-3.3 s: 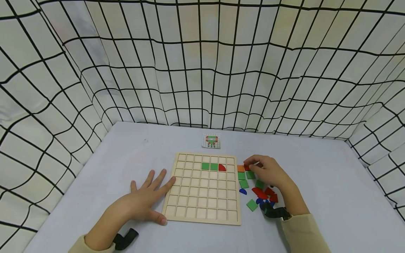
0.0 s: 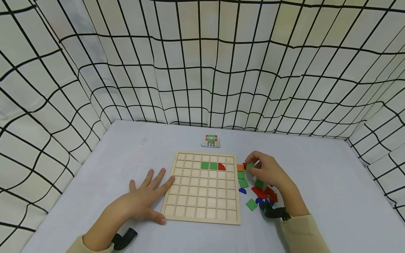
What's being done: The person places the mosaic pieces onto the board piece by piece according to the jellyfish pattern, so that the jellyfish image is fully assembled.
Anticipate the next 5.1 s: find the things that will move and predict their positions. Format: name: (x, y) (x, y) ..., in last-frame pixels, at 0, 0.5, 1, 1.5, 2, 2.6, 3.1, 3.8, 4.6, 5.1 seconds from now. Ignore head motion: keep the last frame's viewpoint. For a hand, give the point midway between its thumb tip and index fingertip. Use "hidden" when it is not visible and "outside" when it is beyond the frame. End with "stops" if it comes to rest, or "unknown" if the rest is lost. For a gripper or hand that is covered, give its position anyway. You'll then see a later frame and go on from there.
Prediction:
green square tile: (250, 167) (247, 166) (243, 165) (240, 167) (236, 168) (225, 163) (208, 163) (197, 163) stops
right hand: (239, 166) (236, 164) (233, 163) (230, 165) (226, 166) (216, 162) (200, 163) (188, 162) (189, 159) (212, 149)

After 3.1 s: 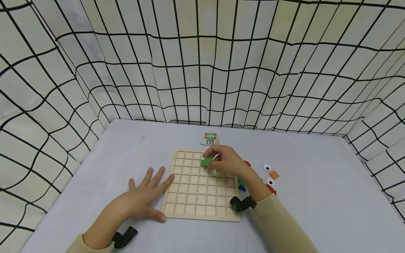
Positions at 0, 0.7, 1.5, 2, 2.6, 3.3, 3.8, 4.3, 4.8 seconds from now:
green square tile: (208, 162) (197, 161) stops
red quarter-circle tile: (247, 164) (247, 164) (247, 164) (247, 164) (247, 164) (244, 164) (245, 163) (246, 162) (245, 152)
right hand: (199, 161) (187, 160) (189, 158) (211, 147) (229, 149) (237, 162) (236, 164) (236, 164) (232, 155)

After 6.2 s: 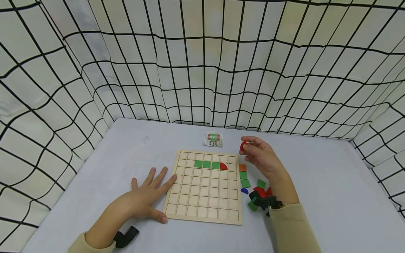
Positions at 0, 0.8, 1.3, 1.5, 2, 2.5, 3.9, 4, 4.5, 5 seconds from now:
red quarter-circle tile: (243, 147) (224, 153) (217, 149) (211, 149) (195, 158) (190, 163) stops
right hand: (234, 143) (217, 150) (211, 145) (205, 145) (188, 155) (183, 160) (186, 163) (190, 165) (217, 165) (243, 157)

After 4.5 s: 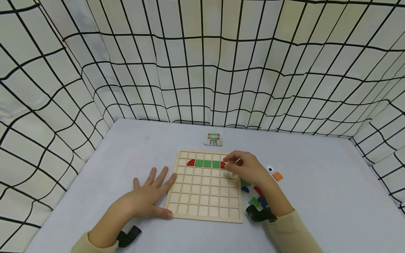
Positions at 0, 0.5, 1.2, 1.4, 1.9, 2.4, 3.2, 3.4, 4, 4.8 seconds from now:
orange square tile: (243, 166) (243, 166) (243, 166) (243, 166) (243, 167) (244, 170) (246, 161) (246, 158) (244, 155) (233, 162)
right hand: (217, 164) (243, 156) (235, 166) (233, 167) (232, 168) (234, 171) (235, 163) (234, 158) (234, 152) (224, 161)

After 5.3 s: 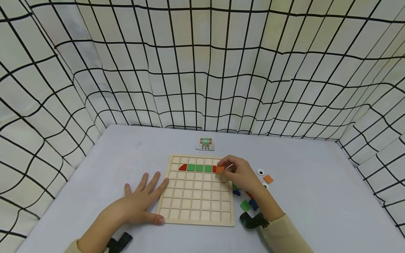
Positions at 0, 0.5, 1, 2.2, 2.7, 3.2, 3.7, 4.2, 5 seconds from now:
orange square tile: (220, 169) (217, 175) stops
right hand: (212, 169) (207, 174) (208, 176) (207, 178) (223, 162) (239, 157) (251, 182) (250, 193) (248, 188)

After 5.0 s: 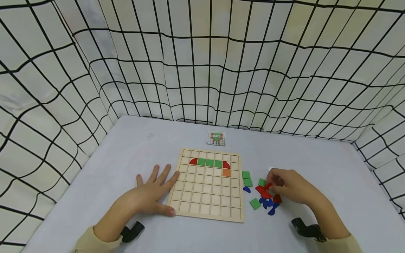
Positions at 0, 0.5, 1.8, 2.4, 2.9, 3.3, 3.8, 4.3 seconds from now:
red quarter-circle tile: (268, 186) (249, 169) (226, 180) stops
right hand: (260, 186) (240, 168) (218, 176) (219, 178) (217, 178) (216, 179) (218, 179) (221, 183)

